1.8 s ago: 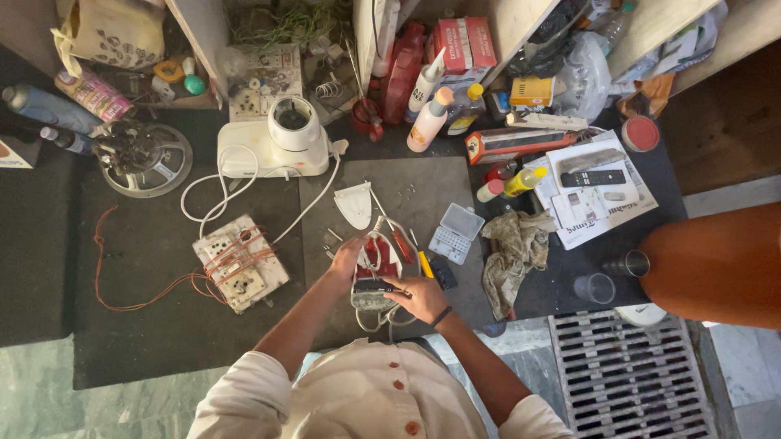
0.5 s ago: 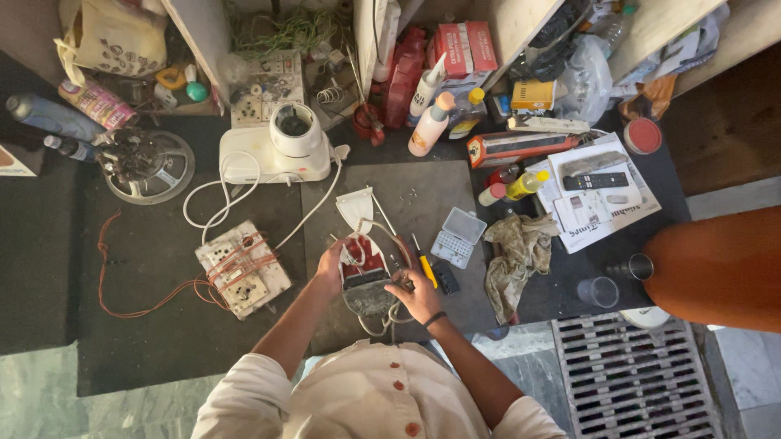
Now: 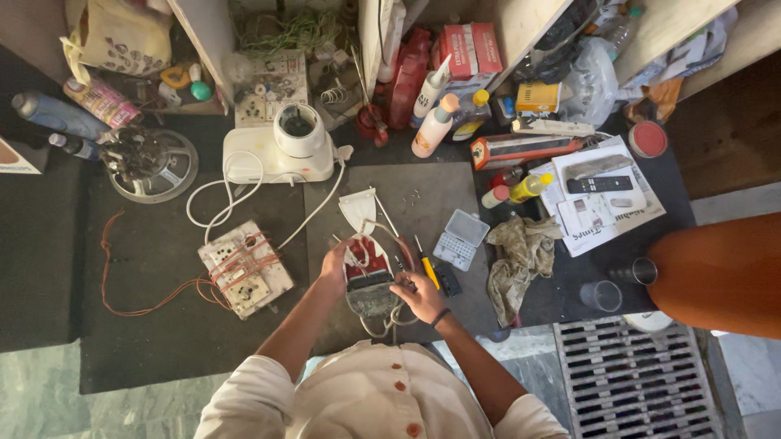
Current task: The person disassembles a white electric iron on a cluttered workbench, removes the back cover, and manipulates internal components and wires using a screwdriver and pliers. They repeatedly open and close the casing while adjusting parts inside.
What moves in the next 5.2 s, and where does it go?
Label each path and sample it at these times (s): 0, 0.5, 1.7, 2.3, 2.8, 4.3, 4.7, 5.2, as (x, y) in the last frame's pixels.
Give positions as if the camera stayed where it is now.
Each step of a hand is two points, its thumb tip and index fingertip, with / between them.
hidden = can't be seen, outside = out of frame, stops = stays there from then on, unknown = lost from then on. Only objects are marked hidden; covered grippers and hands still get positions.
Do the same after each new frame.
white and red electric iron: (370, 274) (381, 268) (386, 265) (386, 265) (385, 265) (373, 267) stops
small dark green-handled screwdriver: (404, 284) hidden (393, 279) (391, 275) (386, 273) (400, 247) (399, 248) (393, 246)
left hand: (351, 241)/(360, 242) (370, 236)/(384, 240) (386, 251)/(370, 228) (378, 263)/(364, 228) (378, 257)/(363, 224) (393, 289)/(393, 255) (388, 283)/(391, 257) (387, 282)/(386, 257)
right hand: (392, 289)/(397, 284) (376, 297)/(377, 269) (386, 286)/(388, 271) (382, 282)/(386, 270) (380, 281)/(384, 271) (394, 251)/(402, 255) (393, 254)/(402, 258) (388, 248)/(395, 246)

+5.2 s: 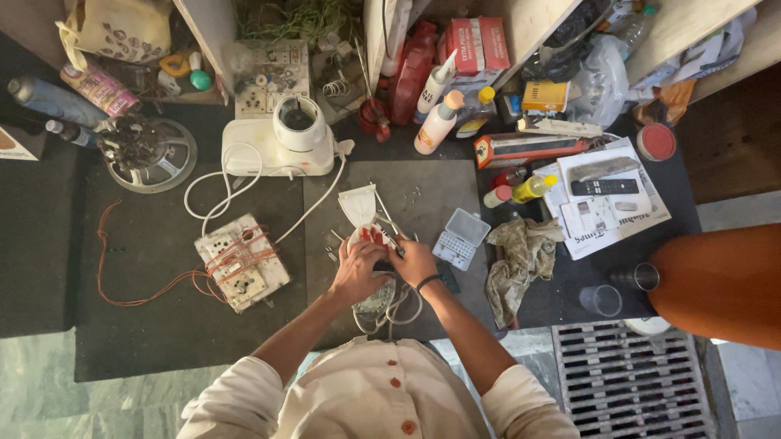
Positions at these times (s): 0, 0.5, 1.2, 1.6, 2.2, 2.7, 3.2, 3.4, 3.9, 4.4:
left hand: (387, 282)/(386, 257) (381, 284)/(379, 261) (362, 279)/(352, 265) (356, 277)/(347, 270) (337, 267)/(335, 269) (337, 264)/(336, 268) (333, 264)/(332, 264) (333, 264)/(331, 264) (335, 266)/(332, 268) (342, 268)/(337, 271)
right hand: (388, 247)/(396, 245) (378, 249)/(387, 250) (396, 292)/(396, 280) (387, 294)/(397, 274) (365, 294)/(367, 283) (365, 289)/(364, 279) (389, 288)/(397, 279) (386, 289)/(391, 278) (385, 291)/(390, 287) (384, 289)/(383, 283)

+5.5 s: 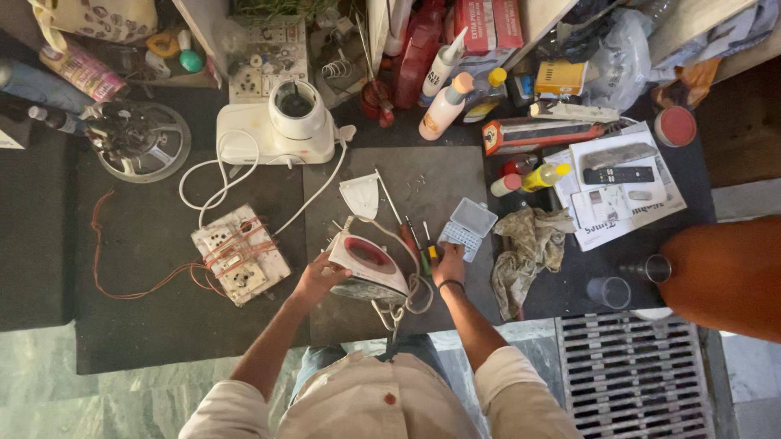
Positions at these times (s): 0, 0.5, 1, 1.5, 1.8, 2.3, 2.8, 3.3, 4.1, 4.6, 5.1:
white and red electric iron: (367, 266) (372, 267) (380, 261) (379, 261) (381, 264) (388, 264) (396, 266) (396, 270) (392, 271) (392, 270) (396, 266)
left hand: (349, 272)/(345, 264) (361, 270)/(357, 251) (355, 262)/(369, 236) (367, 247)/(372, 232) (362, 276)/(373, 231) (373, 279)/(374, 230) (379, 281)/(380, 234) (383, 283)/(383, 237) (383, 279)/(382, 240) (384, 269)/(382, 230) (386, 260)/(386, 226)
right hand: (434, 256)/(442, 242) (434, 257)/(443, 242) (382, 275)/(384, 256) (386, 283)/(384, 269) (392, 296)/(391, 289) (404, 274)/(407, 267) (400, 228)/(401, 202) (402, 228)/(403, 215) (409, 229)/(407, 218) (393, 287)/(392, 262) (405, 276)/(405, 265)

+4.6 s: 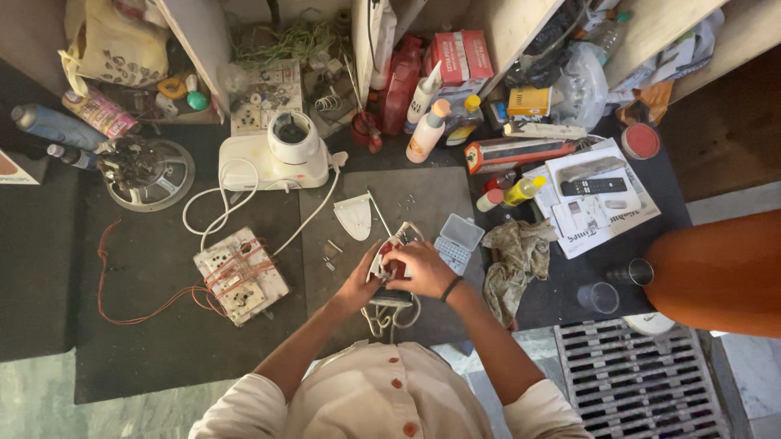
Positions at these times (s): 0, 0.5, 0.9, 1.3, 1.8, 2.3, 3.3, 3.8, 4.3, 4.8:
left hand: (382, 276)/(379, 241) (384, 266)/(383, 235) (388, 268)/(388, 238) (385, 272)/(387, 234) (383, 269)/(392, 237) (385, 275)/(392, 241) (376, 285)/(394, 248) (375, 295)/(392, 260) (374, 296)/(392, 264) (389, 284)/(396, 246)
right hand: (392, 288)/(390, 265) (402, 277)/(402, 266) (400, 285)/(403, 264) (391, 278)/(398, 253) (391, 297)/(397, 277) (396, 295)/(403, 273) (397, 300)/(401, 281) (399, 307)/(402, 288) (401, 307)/(403, 288) (397, 298)/(403, 276)

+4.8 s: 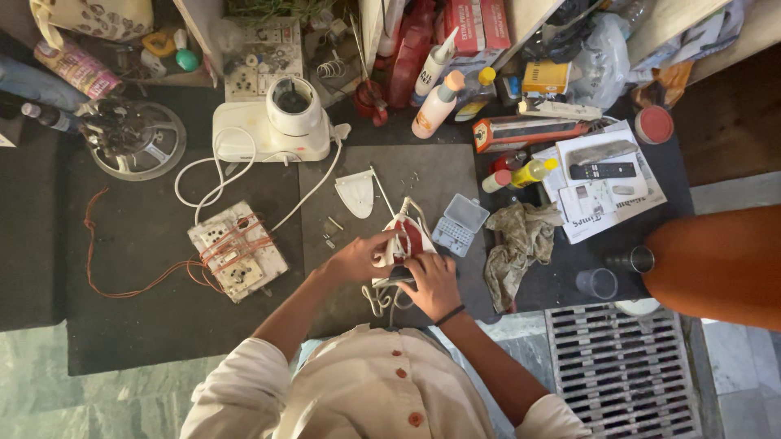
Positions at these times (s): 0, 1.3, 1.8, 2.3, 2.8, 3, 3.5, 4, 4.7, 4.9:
white and red electric iron: (402, 251) (403, 236) (400, 235) (399, 234) (396, 243) (396, 245) (392, 245) stops
left hand: (393, 273)/(401, 234) (393, 248)/(401, 206) (392, 247)/(399, 210) (391, 249)/(396, 209) (383, 252)/(392, 209) (382, 252)/(388, 208) (383, 243)/(367, 201) (398, 274)/(405, 244) (394, 269)/(400, 252) (392, 271)/(399, 252)
right hand: (400, 286)/(408, 264) (384, 265)/(403, 245) (386, 266)/(402, 242) (388, 266)/(400, 242) (389, 275)/(395, 251) (417, 252)/(436, 236) (415, 235)/(405, 217) (412, 236)/(404, 215) (409, 243)/(406, 213) (406, 245)/(404, 212)

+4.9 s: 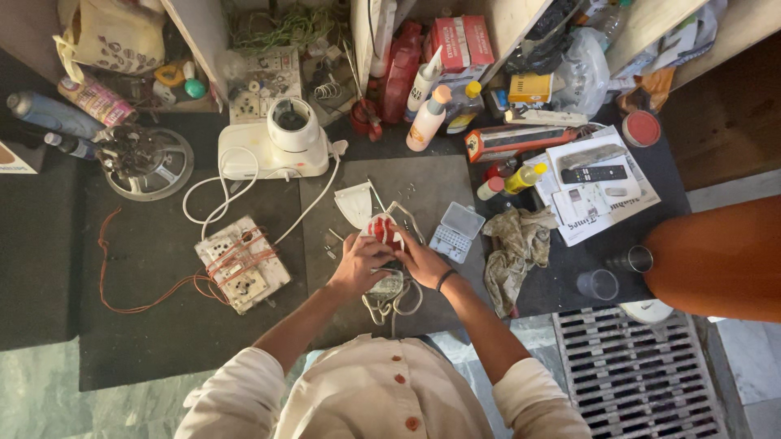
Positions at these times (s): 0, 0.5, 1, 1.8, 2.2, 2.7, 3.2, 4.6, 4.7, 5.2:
left hand: (387, 279)/(392, 261) (386, 279)/(392, 262) (378, 280)/(387, 260) (371, 283)/(384, 264) (374, 236)/(377, 220) (375, 243)/(382, 223) (379, 252)/(382, 223) (389, 268)/(392, 231) (385, 271)/(390, 231) (383, 271)/(391, 236)
right hand: (399, 254)/(396, 222) (397, 255)/(394, 226) (396, 262)/(393, 229) (410, 269)/(405, 237) (403, 280)/(393, 250) (401, 268)/(398, 242) (397, 272)/(395, 245) (398, 278)/(399, 272) stops

